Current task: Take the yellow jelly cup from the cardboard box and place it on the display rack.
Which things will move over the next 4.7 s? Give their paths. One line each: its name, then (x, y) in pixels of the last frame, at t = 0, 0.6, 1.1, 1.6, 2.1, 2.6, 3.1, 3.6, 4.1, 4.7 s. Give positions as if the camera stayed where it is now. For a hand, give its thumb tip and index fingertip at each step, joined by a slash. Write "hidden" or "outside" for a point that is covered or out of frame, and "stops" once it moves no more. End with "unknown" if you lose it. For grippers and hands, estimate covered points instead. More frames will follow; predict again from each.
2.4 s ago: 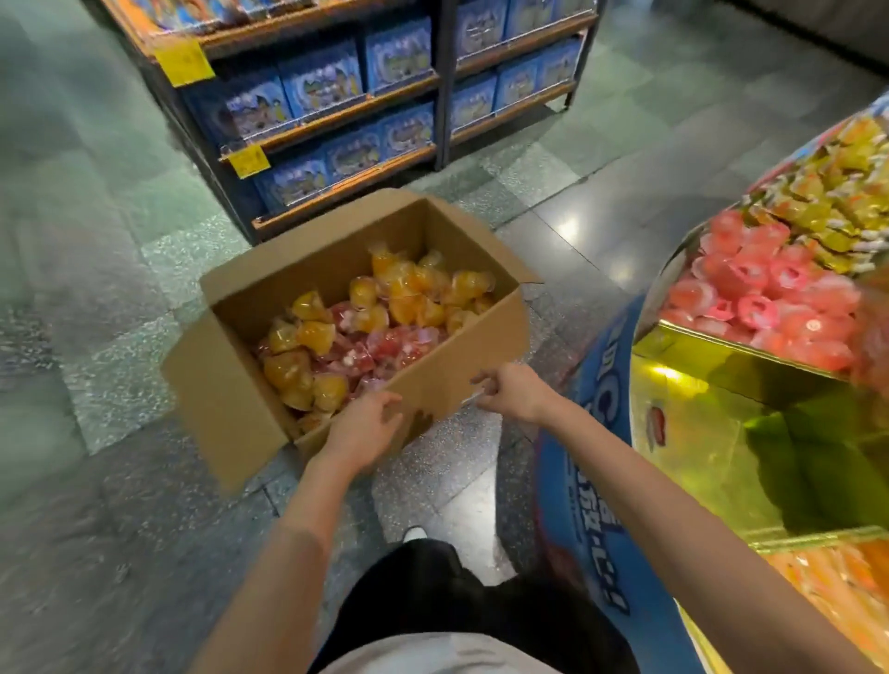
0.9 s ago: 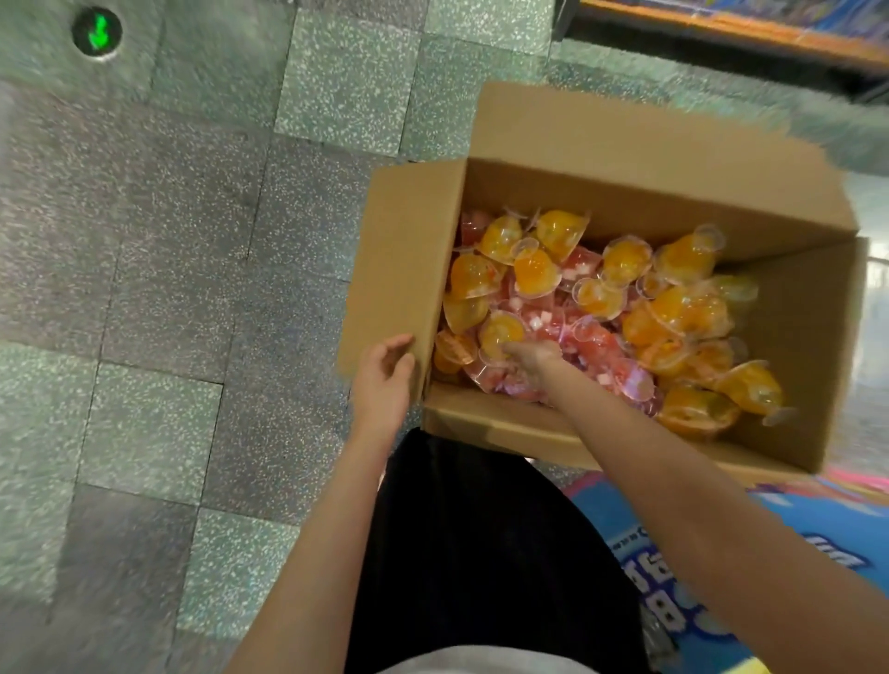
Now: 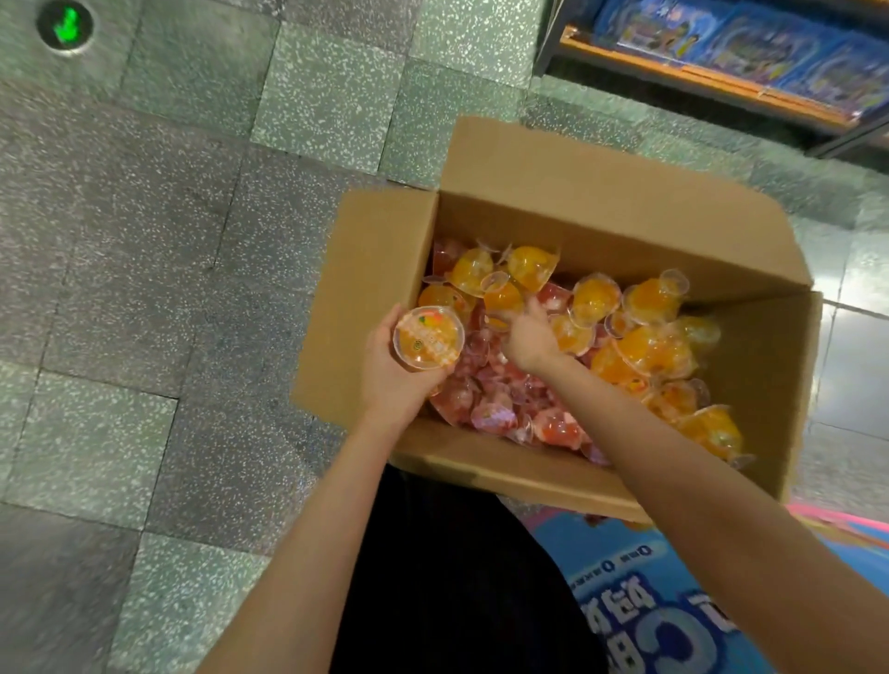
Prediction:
yellow jelly cup: (428, 338) (431, 347) (521, 450) outside outside outside outside outside outside outside
yellow jelly cup: (503, 299) (496, 325) (590, 478) outside outside outside outside outside stops
left hand: (457, 367)/(403, 304) (451, 380)/(417, 322) (540, 487)/(522, 409) outside outside outside outside outside outside outside
right hand: (511, 335)/(491, 310) (486, 347)/(509, 299) (571, 491)/(597, 461) outside outside outside outside outside outside outside

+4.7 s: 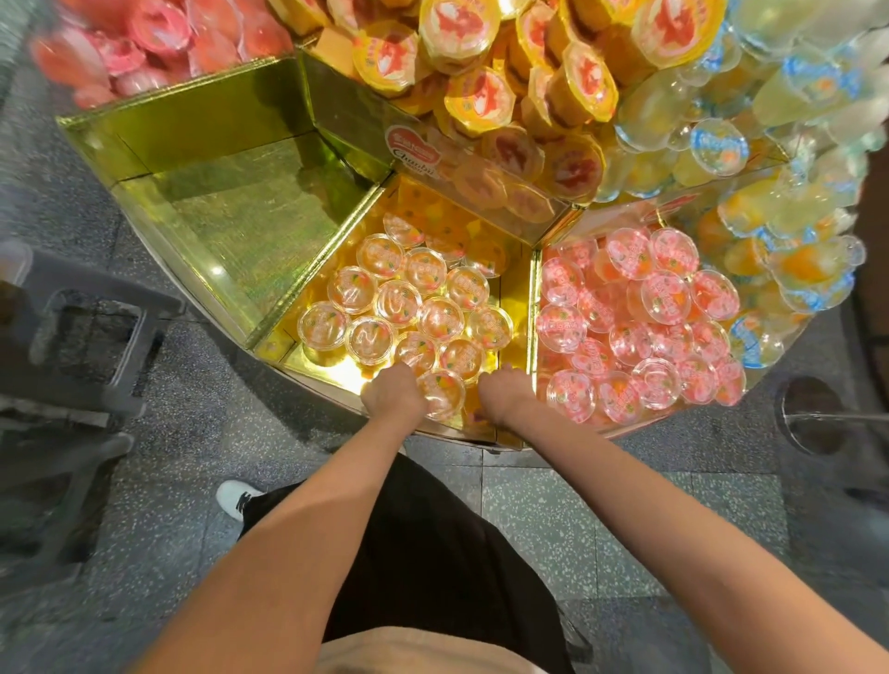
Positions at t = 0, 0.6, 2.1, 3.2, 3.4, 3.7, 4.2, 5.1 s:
left hand: (432, 401)/(408, 394) (424, 399)/(406, 400) (424, 395)/(407, 395) outside outside outside outside outside
right hand: (475, 405)/(490, 388) (493, 401)/(476, 361) (478, 406)/(491, 382) (8, 329)/(59, 330) outside outside outside outside

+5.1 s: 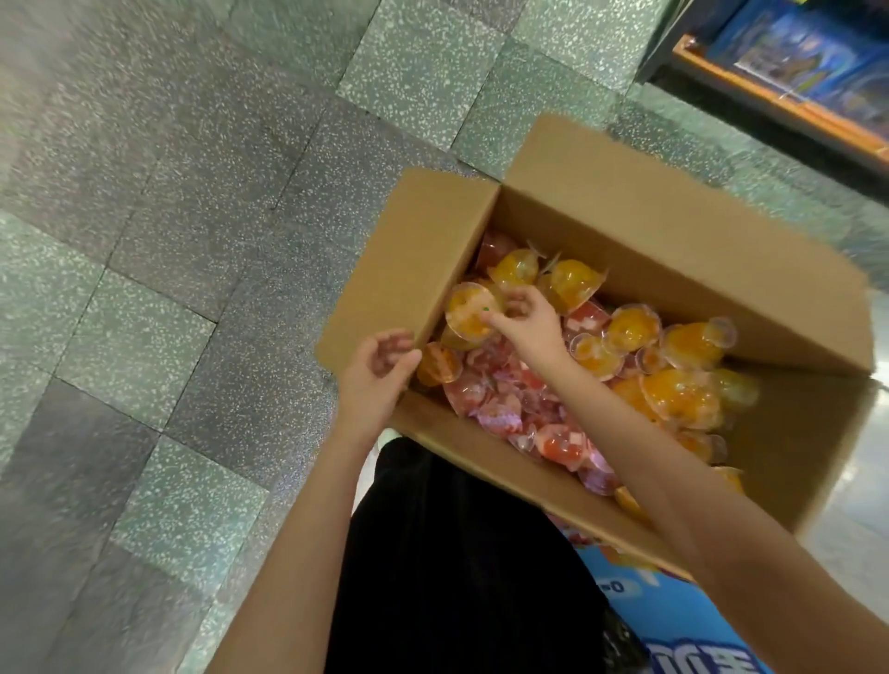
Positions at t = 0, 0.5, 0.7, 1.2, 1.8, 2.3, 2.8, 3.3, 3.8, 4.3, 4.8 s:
yellow jelly cup: (472, 308) (405, 331) (376, 327) (373, 329) (481, 372) outside outside outside outside outside outside
yellow jelly cup: (461, 330) (461, 330) (461, 330) (455, 328) (553, 409) outside outside outside outside outside outside
left hand: (415, 354)/(406, 334) (401, 344)/(394, 328) (368, 341)/(376, 331) (365, 351)/(373, 335) (484, 397)/(466, 352) outside outside outside outside outside outside
right hand: (481, 311)/(505, 288) (487, 343)/(492, 335) (462, 357)/(477, 322) (450, 345)/(472, 321) (523, 421)/(559, 403) outside outside outside outside outside outside

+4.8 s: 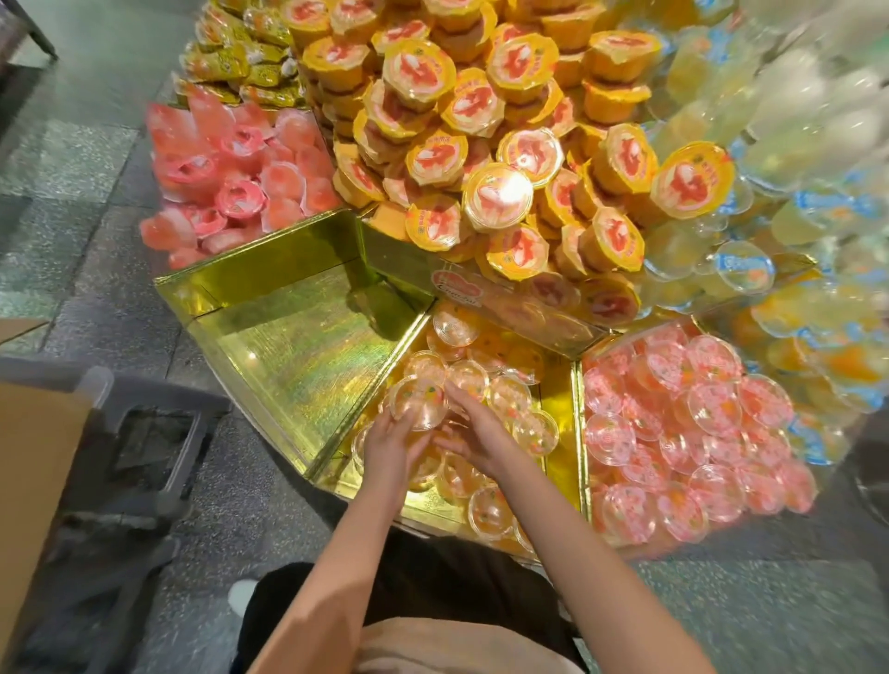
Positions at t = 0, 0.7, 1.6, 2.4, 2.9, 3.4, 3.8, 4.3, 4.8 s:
yellow jelly cup: (417, 402) (492, 343) hidden hidden hidden hidden hidden hidden hidden
left hand: (418, 409)/(408, 400) (430, 483)/(427, 438) (225, 456)/(240, 430) outside outside outside outside outside outside
right hand: (438, 387)/(432, 393) (500, 342)/(504, 349) (215, 375)/(210, 381) outside outside outside outside outside outside

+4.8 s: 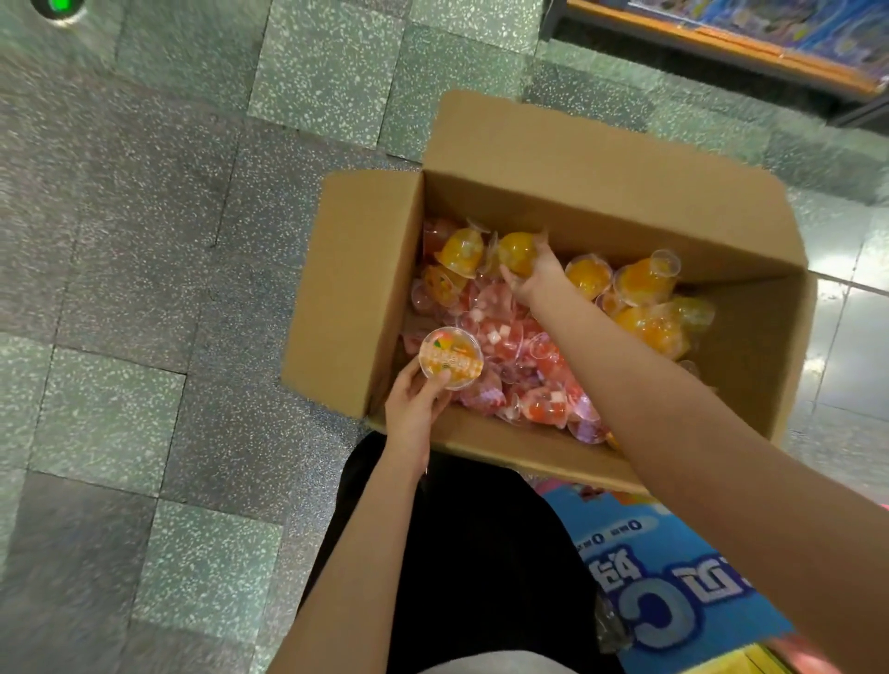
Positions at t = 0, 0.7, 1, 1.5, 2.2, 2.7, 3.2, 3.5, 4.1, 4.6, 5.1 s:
yellow jelly cup: (450, 357) (494, 408) (626, 548) outside outside outside outside outside outside outside hidden
yellow jelly cup: (520, 253) (603, 442) (719, 655) outside outside outside outside outside outside outside hidden
left hand: (448, 372)/(431, 358) (486, 433)/(477, 399) (608, 575)/(598, 508) outside outside outside outside outside outside outside outside
right hand: (538, 224)/(534, 258) (553, 438)/(631, 422) (654, 622)/(754, 641) outside outside outside outside outside outside outside outside

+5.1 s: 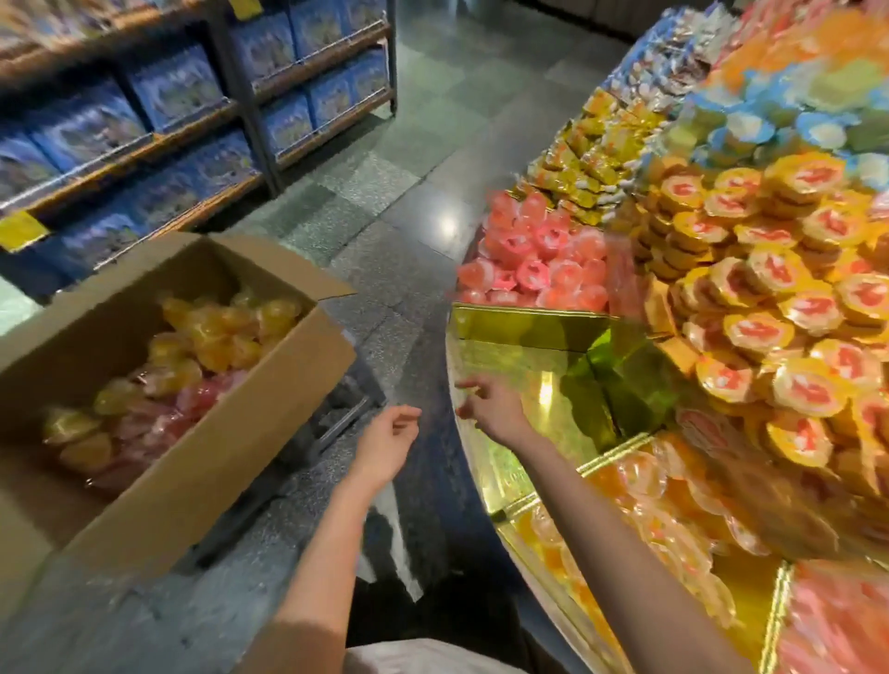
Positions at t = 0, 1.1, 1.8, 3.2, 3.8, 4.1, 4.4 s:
yellow jelly cup: (67, 425) (67, 425) (54, 422) (86, 488) (85, 383) (224, 316) (425, 361)
yellow jelly cup: (86, 453) (86, 453) (86, 453) (77, 445) (136, 335) (296, 299) (490, 361)
left hand: (412, 426)/(420, 416) (12, 489)/outside (71, 476)/outside (88, 495)/(51, 484) (102, 398)/(54, 371) (240, 340)/(204, 295) (437, 399)/(417, 346)
right hand: (471, 404)/(454, 391) (82, 438)/(73, 429) (48, 430)/(35, 411) (73, 431)/(91, 425) (134, 335)/(141, 330) (295, 304)/(297, 299) (495, 369)/(490, 363)

